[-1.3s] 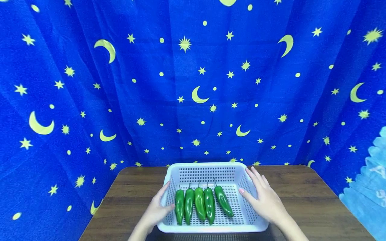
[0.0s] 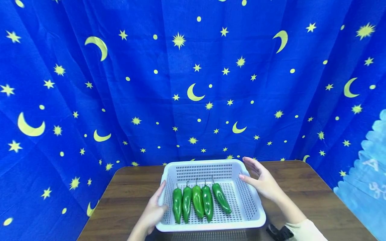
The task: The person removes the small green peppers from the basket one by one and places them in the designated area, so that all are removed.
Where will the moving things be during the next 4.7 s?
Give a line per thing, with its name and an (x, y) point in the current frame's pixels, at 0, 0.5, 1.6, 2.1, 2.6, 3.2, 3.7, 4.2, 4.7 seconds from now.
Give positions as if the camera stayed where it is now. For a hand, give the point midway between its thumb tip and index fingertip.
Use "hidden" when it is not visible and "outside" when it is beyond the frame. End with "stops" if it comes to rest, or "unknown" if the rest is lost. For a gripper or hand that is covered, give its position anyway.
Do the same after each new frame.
right hand: (241, 167) (227, 172) (217, 183) (215, 186) (217, 191) (216, 195) (213, 197) stops

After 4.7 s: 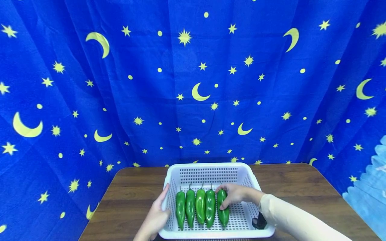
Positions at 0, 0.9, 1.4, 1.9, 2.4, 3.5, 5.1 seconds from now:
small green pepper: (223, 208) (226, 193) (230, 186) (239, 180) (257, 175) (290, 183) (293, 208)
right hand: (218, 202) (221, 187) (225, 180) (233, 173) (252, 167) (285, 174) (289, 198)

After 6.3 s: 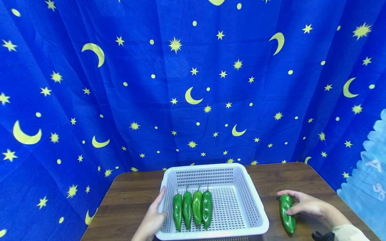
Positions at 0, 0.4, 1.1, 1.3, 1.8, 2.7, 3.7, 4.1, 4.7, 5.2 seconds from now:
small green pepper: (287, 213) (286, 213) (285, 213) (285, 211) (286, 210) (264, 205) stops
right hand: (281, 204) (281, 204) (281, 204) (281, 203) (280, 200) (289, 190) (252, 163) (230, 169) (213, 181) (209, 188)

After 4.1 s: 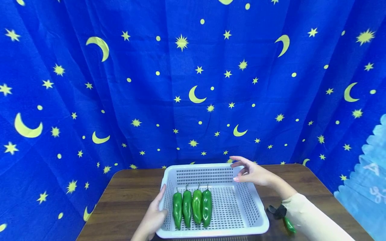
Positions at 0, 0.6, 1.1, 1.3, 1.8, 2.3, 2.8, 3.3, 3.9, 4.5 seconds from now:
small green pepper: (207, 208) (207, 208) (207, 208) (207, 208) (206, 208) (207, 208) (207, 208) (209, 208) (211, 195) (222, 183)
right hand: (231, 168) (214, 181) (210, 187) (208, 192) (204, 196) (204, 200) (205, 201) (206, 201) (209, 188) (220, 174)

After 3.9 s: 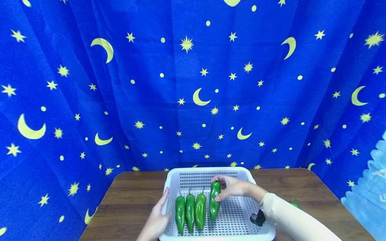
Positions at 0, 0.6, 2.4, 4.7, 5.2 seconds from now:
small green pepper: (215, 199) (226, 187) (302, 190) hidden hidden
right hand: (213, 192) (224, 178) (299, 181) unknown

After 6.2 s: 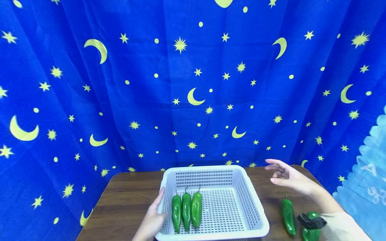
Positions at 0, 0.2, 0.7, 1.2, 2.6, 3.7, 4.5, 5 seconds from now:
small light green pepper: (197, 210) (197, 210) (197, 210) (197, 210) (199, 209) (201, 208) (205, 189) (213, 181)
right hand: (268, 171) (246, 170) (215, 171) (202, 187) (192, 204) (193, 205) (197, 184) (206, 175)

